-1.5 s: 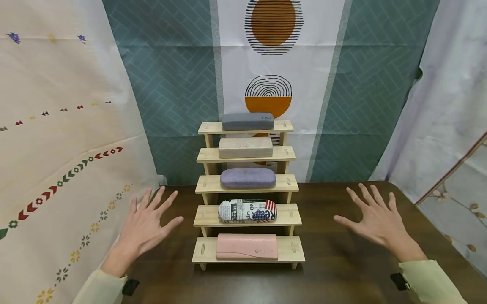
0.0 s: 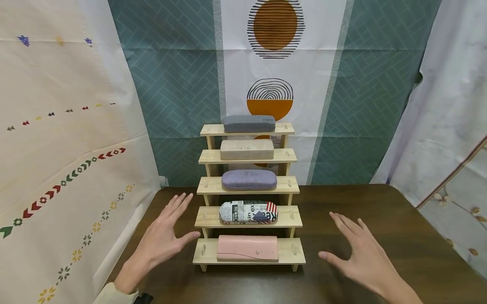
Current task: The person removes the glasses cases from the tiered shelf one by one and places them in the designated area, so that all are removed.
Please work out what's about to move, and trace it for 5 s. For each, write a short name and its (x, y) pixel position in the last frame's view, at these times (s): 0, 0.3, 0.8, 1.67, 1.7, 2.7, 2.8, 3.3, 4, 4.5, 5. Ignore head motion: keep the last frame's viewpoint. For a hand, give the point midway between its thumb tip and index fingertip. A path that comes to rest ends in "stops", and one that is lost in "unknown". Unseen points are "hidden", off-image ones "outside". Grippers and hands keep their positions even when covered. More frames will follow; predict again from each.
right hand: (322, 234) (305, 244) (280, 253) (266, 248) (266, 248) (265, 249) stops

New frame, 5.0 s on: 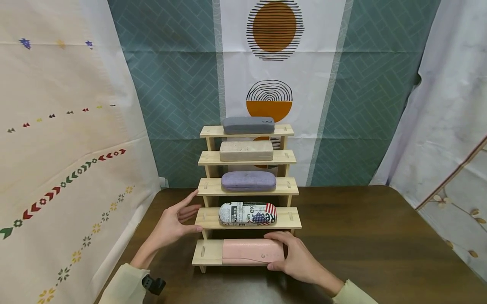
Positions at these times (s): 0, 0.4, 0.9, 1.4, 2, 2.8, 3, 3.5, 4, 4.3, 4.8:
pink glasses case: (253, 252) (253, 252) (254, 252) (256, 252) (265, 255) (293, 254) (303, 249) (328, 233) (350, 221) (355, 218) (352, 214)
right hand: (262, 252) (262, 252) (263, 253) (266, 254) (275, 255) (303, 253) (315, 249) (341, 233) (363, 222) (367, 218) (363, 214)

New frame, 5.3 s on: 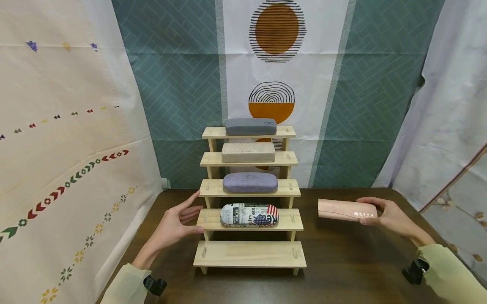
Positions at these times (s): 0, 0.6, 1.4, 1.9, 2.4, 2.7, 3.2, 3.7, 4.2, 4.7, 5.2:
pink glasses case: (347, 211) (338, 208) (334, 205) stops
right hand: (357, 210) (346, 207) (341, 208) (337, 209) (341, 208) (344, 209) (346, 208) (346, 207) (351, 207) (350, 212) (329, 224)

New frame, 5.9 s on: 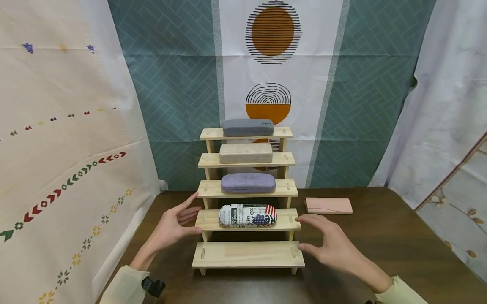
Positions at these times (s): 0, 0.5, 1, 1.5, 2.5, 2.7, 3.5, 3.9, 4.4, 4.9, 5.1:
right hand: (294, 233) (283, 224) (274, 219) (268, 216) (260, 216) stops

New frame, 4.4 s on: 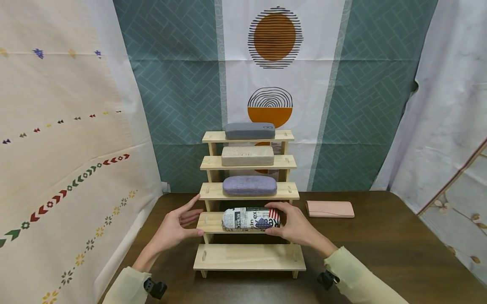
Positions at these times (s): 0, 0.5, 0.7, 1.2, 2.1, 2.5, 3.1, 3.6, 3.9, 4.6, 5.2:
newsprint and flag patterned glasses case: (251, 219) (251, 219) (251, 219) (252, 220) (254, 219) (256, 220) (269, 219) (291, 215) (307, 214) (347, 216) (348, 222)
right hand: (263, 219) (262, 220) (262, 220) (262, 220) (264, 218) (267, 218) (281, 218) (304, 215) (322, 213) (362, 217) (362, 220)

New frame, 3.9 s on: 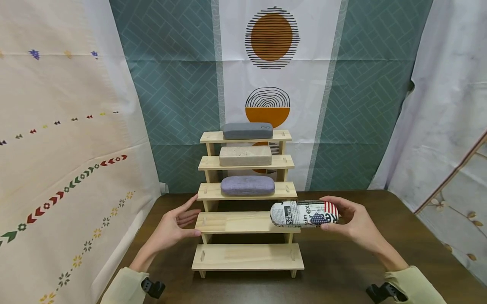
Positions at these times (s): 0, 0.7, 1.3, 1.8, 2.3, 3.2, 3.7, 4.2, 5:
newsprint and flag patterned glasses case: (304, 214) (344, 215) (346, 221) (340, 223) (337, 224) stops
right hand: (320, 212) (359, 215) (359, 219) (351, 221) (347, 221) stops

